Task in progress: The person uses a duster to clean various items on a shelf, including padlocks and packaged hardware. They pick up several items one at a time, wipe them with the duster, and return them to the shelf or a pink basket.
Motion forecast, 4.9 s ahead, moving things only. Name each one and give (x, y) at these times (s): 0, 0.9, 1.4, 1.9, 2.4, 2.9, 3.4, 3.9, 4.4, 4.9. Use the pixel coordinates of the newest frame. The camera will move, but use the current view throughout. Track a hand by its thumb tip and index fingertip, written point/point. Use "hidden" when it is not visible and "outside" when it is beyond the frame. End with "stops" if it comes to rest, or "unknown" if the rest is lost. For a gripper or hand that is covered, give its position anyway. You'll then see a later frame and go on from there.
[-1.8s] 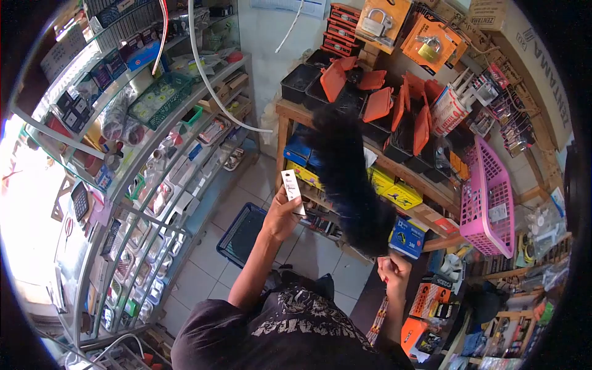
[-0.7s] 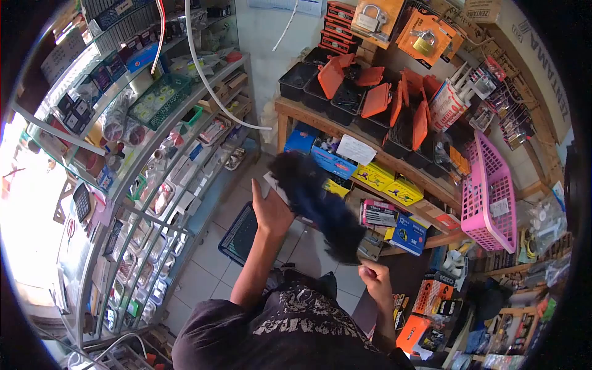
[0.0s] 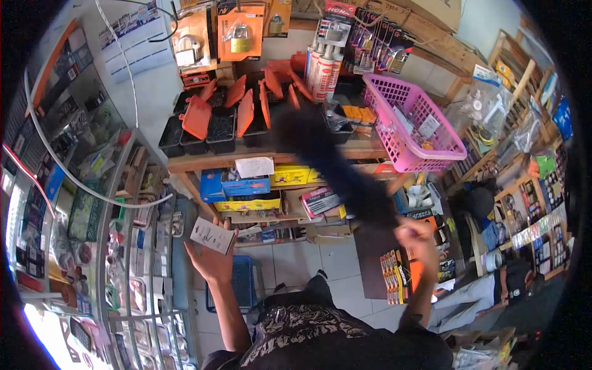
black feather duster: (340, 174) (414, 122) (414, 122) (414, 122) (414, 122) (414, 122) (414, 112) (440, 120) stops
small padlock on orange card: (212, 236) (228, 237) (281, 153) (296, 10) (285, 24) (277, 19) stops
left hand: (184, 242)/(201, 218) (208, 232)/(226, 219) (265, 160)/(265, 144) (283, 17)/(284, 28) (274, 39)/(274, 45) (287, 56)/(273, 43) (385, 96)/(379, 94) (408, 139)/(405, 135) (390, 153)/(388, 134) (388, 139)/(383, 132)
right hand: (398, 233)/(397, 220) (419, 110)/(425, 100) (295, 173)/(297, 172) (317, 9)/(306, 26) (299, 27)/(292, 32) (286, 25)/(291, 30) (417, 124)/(425, 114) (467, 138)/(464, 132) (465, 145)/(463, 136) (466, 146)/(463, 136)

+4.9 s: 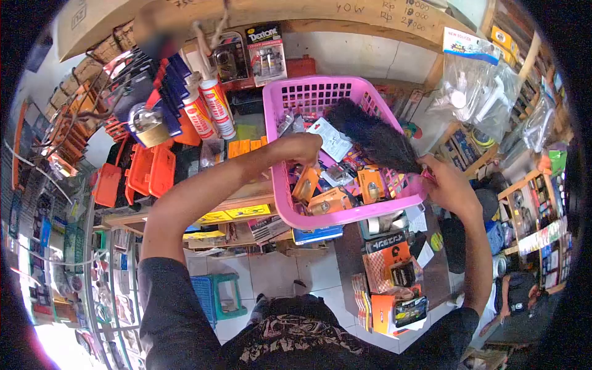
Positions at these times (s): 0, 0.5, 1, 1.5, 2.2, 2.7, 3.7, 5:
black feather duster: (376, 139) (384, 131) (323, 209) (188, 253) (164, 287) (168, 276) (176, 285) (169, 272)
small padlock on orange card: (306, 183) (277, 160) (214, 332) (169, 329) hidden hidden hidden (126, 291)
left hand: (309, 169)/(303, 160) (259, 133)/(266, 122) (216, 317)/(227, 313) (148, 312)/(174, 321) (110, 279)/(116, 260) (109, 275)/(120, 256) (111, 283)/(124, 266) (109, 279)/(123, 265)
right hand: (426, 182)/(424, 163) (434, 191)/(434, 180) (375, 308)/(379, 289) (240, 306)/(246, 310) (208, 316)/(213, 317) (210, 317)/(214, 316) (215, 321)/(224, 325) (210, 312)/(220, 315)

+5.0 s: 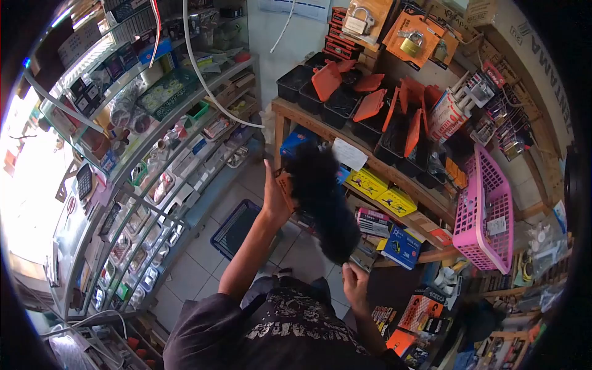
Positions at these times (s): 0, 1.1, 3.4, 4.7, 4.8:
black feather duster: (326, 203) (297, 219) (318, 218) (486, 207) (489, 206)
small padlock on orange card: (286, 188) hidden hidden (317, 201) (313, 202)
left hand: (269, 158)/(306, 160) (267, 178)/(291, 170) (281, 167)/(317, 164) (308, 179)/(323, 179) (304, 181)/(320, 181)
right hand: (344, 266)/(346, 274) (337, 269)/(341, 278) (337, 275)/(338, 288) (495, 231)/(501, 231) (495, 228)/(501, 229)

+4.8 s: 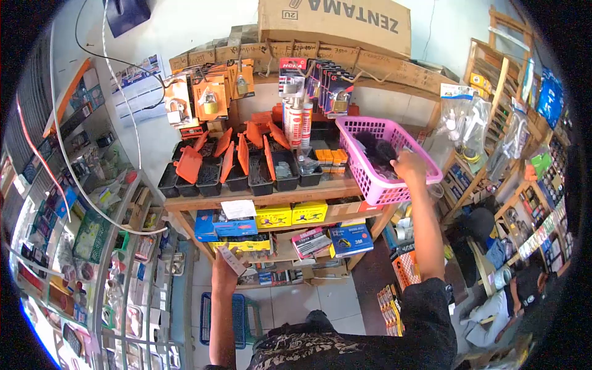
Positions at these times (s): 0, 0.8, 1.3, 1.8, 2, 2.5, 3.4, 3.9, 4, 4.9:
black feather duster: (378, 153) (377, 153) (377, 153) (377, 153) (377, 153) (377, 153) (398, 149) (396, 147) (394, 149) (339, 223)
small padlock on orange card: (232, 261) (260, 212) (238, 80) (240, 92) (243, 91) (243, 82) stops
small padlock on orange card: hidden hidden hidden hidden hidden hidden (384, 190) (385, 196) (387, 192) (293, 192)
left hand: (215, 250)/(228, 242) (251, 224)/(257, 224) (226, 97)/(237, 112) (232, 112)/(241, 127) (236, 117)/(230, 116) (259, 127)/(241, 111) (383, 182)/(375, 177) (383, 199)/(376, 192) (390, 194)/(382, 192) (290, 195)/(301, 187)
right hand: (394, 162)/(402, 157) (270, 223)/(268, 222) (253, 84)/(244, 93) (253, 94)/(248, 107) (252, 92)/(247, 104) (254, 96)/(263, 96) (444, 162)/(438, 155) (438, 159)/(434, 152) (435, 160)/(432, 153) (410, 234)/(405, 228)

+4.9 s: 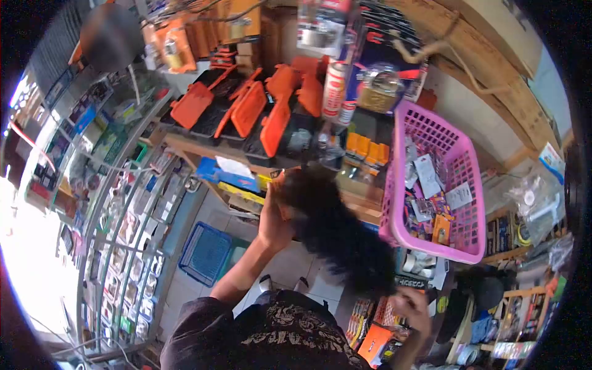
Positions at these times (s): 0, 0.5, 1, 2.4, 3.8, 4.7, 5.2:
black feather duster: (338, 233) (244, 226) (212, 244) (207, 244) (207, 245) (230, 231) (233, 248)
small padlock on orange card: (282, 185) hidden hidden (167, 198) (183, 205) (191, 215) (200, 192)
left hand: (278, 188)/(300, 180) (206, 210)/(218, 196) (186, 210)/(199, 198) (172, 212)/(187, 198) (173, 224)/(182, 202) (176, 213)/(193, 196) (175, 201)/(203, 179)
right hand: (397, 303)/(398, 290) (312, 279)/(309, 271) (291, 282)/(287, 277) (275, 287)/(280, 294) (277, 287)/(277, 285) (281, 292)/(280, 292) (286, 300)/(286, 292)

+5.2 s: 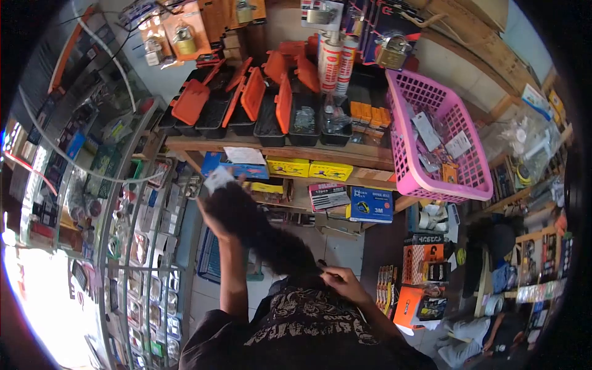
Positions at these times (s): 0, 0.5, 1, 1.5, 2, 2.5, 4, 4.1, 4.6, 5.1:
black feather duster: (264, 233) (463, 148) (450, 146) (450, 146) (450, 146) (450, 146) (499, 145) (501, 159) (497, 200) (485, 190)
small padlock on orange card: (220, 182) (238, 190) (278, 212) (235, 106) (197, 12) (232, 16) hidden hidden hidden hidden
small padlock on orange card: (450, 173) (450, 173) (450, 173) (450, 173) (450, 173) (450, 173) (450, 173) (450, 173) (450, 179) (437, 117)
left hand: (195, 197)/(220, 169) (222, 189)/(233, 174) (270, 209)/(272, 200) (212, 123)/(224, 117) (176, 23)/(194, 32) (211, 39)/(217, 39) (447, 157)/(443, 148) (444, 162)/(439, 152) (443, 172)/(441, 160) (415, 91)/(415, 95)
right hand: (324, 275)/(322, 267) (481, 227)/(484, 216) (433, 145)/(441, 132) (256, 134)/(260, 150) (216, 17)/(208, 41) (251, 24)/(245, 40) (518, 203)/(521, 186) (520, 217)/(525, 202) (501, 263)/(507, 253) (490, 259)/(490, 259)

